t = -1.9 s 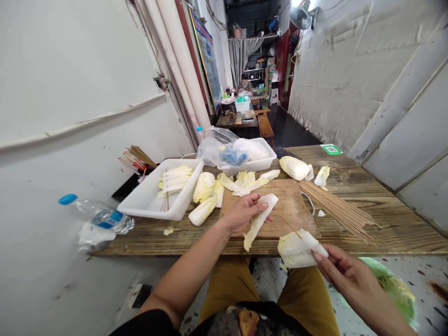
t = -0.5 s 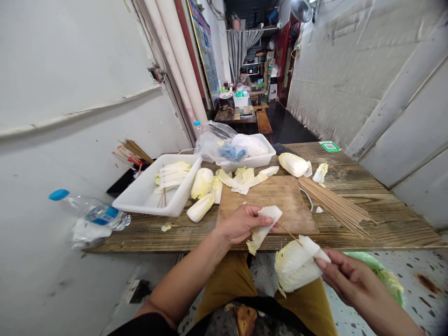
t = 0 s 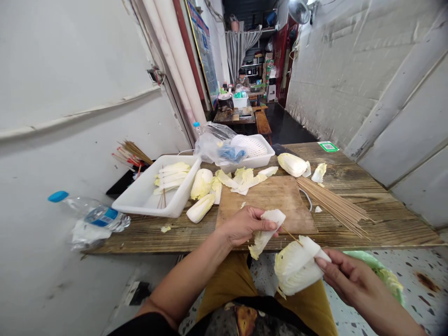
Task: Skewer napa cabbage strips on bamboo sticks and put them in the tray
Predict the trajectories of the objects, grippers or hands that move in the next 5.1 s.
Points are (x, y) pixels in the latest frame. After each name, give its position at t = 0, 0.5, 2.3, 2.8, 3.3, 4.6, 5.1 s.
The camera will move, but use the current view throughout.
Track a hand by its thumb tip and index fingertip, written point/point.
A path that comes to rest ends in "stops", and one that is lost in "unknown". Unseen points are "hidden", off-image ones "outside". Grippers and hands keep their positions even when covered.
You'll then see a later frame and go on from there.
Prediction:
bamboo skewer with cabbage strips: (300, 261) (298, 260) (299, 244) (296, 251) (295, 258) (298, 259) (300, 263)
narrow napa cabbage strip: (267, 231) (277, 245) (288, 233) (284, 241) (283, 248) (284, 249) (286, 253)
pale napa cabbage strip: (251, 182) (251, 182) (264, 217) (255, 218) (255, 232) (256, 230) (257, 235)
left hand: (280, 228)/(279, 227) (293, 241)/(292, 237) (263, 223)/(261, 218) (263, 215)/(260, 204) (268, 216)/(268, 217) (269, 217)/(268, 218) (271, 221)/(270, 223)
right hand: (315, 260)/(301, 260) (309, 255)/(298, 260) (311, 249)/(301, 248) (308, 253)/(297, 255) (310, 254)/(299, 259) (312, 259)/(298, 260) (313, 263)/(301, 268)

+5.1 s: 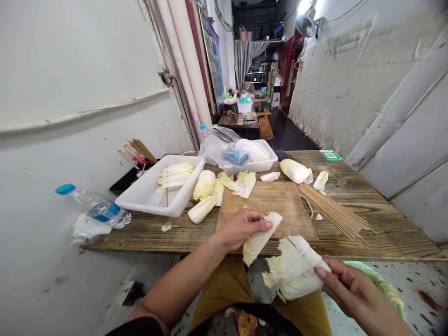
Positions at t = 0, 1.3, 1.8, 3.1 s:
bamboo skewer with cabbage strips: (301, 269) (306, 265) (303, 253) (298, 256)
narrow napa cabbage strip: (287, 258) (293, 254) (291, 243) (290, 247)
pale napa cabbage strip: (262, 237) (284, 237) (276, 237) (276, 242)
left hand: (275, 225)/(273, 227) (288, 239)/(287, 221) (287, 237)/(286, 234) (289, 233)/(287, 227)
right hand: (315, 269)/(302, 274) (317, 268)/(308, 269) (315, 254)/(306, 257) (308, 258)/(305, 268)

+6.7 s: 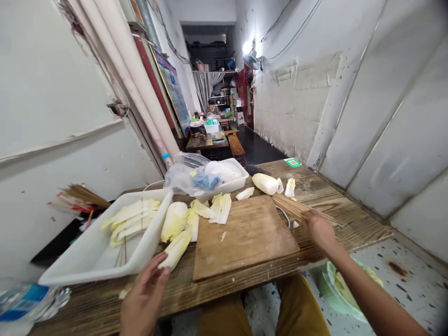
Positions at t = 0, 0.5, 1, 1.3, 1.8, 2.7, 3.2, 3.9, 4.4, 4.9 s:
bamboo skewer: hidden hidden (314, 219) (306, 235) (289, 240) (244, 253) (259, 255) (261, 268) (261, 268) (259, 271)
broad napa cabbage leaf: (216, 208) (216, 208) (219, 204) (218, 213) (202, 243) (231, 269) (230, 280) (228, 286) stops
left hand: (175, 268)/(172, 257) (212, 241)/(213, 235) (227, 222)/(231, 221) (219, 210)/(222, 207) (193, 229)/(192, 220) (234, 253)/(233, 238) (232, 262)/(237, 256) (231, 263)/(237, 260) (231, 263)/(237, 260) (232, 267)/(239, 264)

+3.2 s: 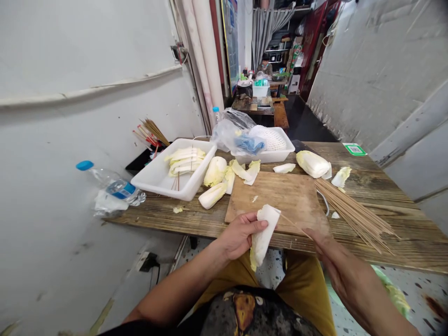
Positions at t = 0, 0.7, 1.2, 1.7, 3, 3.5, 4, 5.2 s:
bamboo skewer: (297, 227) (297, 239) (295, 238) (295, 240) (296, 244) (298, 251) (298, 237) (306, 229)
broad napa cabbage leaf: (264, 235) (262, 239) (262, 239) (262, 238) (267, 245) (278, 258) (262, 234) (311, 241)
left hand: (271, 222)/(272, 219) (270, 222)/(273, 222) (270, 222)/(273, 223) (272, 226)/(275, 226) (281, 237)/(282, 237) (291, 248)/(292, 244) (275, 225)/(275, 229) unknown
right hand: (321, 250)/(304, 228) (333, 267)/(316, 240) (328, 266)/(311, 241) (335, 269)/(317, 244) (322, 267)/(305, 250) (308, 257)/(295, 251) (333, 267)/(320, 256) (324, 245)/(316, 248)

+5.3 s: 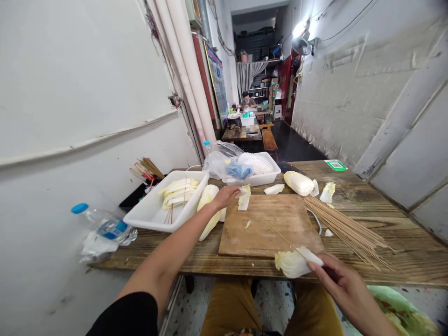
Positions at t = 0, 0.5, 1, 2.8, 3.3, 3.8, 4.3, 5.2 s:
bamboo skewer: (294, 248) (291, 247) (292, 261) (300, 270) (301, 271) (292, 259) (296, 249) (296, 244)
broad napa cabbage leaf: (297, 262) (299, 269) (307, 291) (314, 310) (305, 310) (310, 279) (311, 270) (314, 270)
wide napa cabbage strip: (234, 191) (253, 251) (256, 253) (272, 265) (290, 282) (291, 268) (292, 263) (295, 264)
short napa cabbage strip: (244, 197) (244, 197) (244, 197) (244, 197) (244, 197) (244, 197) (244, 197) (259, 215)
left hand: (240, 191)/(242, 194) (261, 232)/(261, 235) (264, 240)/(266, 244) (283, 263)/(284, 265) (305, 282)/(305, 277) (302, 292)/(297, 258) (290, 276)/(288, 240) (238, 199)/(243, 197)
right hand: (309, 264)/(305, 268) (305, 263)/(297, 256) (310, 278)/(315, 296) (314, 287)/(324, 305) (304, 276)/(312, 297) (306, 276)/(307, 281) (308, 269)/(305, 272) (317, 271)/(309, 271)

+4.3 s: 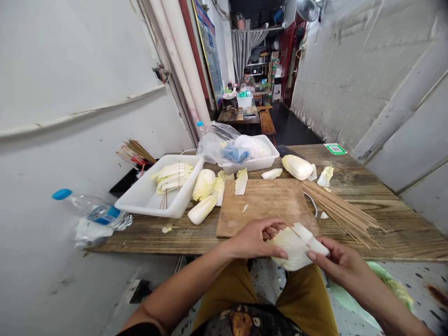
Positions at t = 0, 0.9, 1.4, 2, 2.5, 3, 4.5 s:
bamboo skewer: (294, 231) (294, 227) (291, 241) (291, 244) (293, 248) (295, 251) (300, 275)
broad napa cabbage leaf: (309, 251) (311, 252) (315, 276) (320, 279) (318, 284) (317, 289) (310, 321)
wide napa cabbage strip: (290, 245) (292, 246) (293, 265) (296, 269) (295, 274) (294, 279) (293, 313)
short napa cabbage strip: (241, 182) (257, 199) (255, 236) (258, 242) (260, 241) (269, 251) (278, 289)
left hand: (287, 257)/(286, 223) (235, 183)/(240, 180) (262, 225)/(263, 222) (265, 228)/(267, 226) (272, 235)/(269, 233) (279, 243)/(278, 240) (289, 281)/(293, 284)
right hand: (307, 251)/(302, 253) (315, 253)/(306, 252) (316, 266)/(315, 276) (318, 269)/(325, 283) unknown

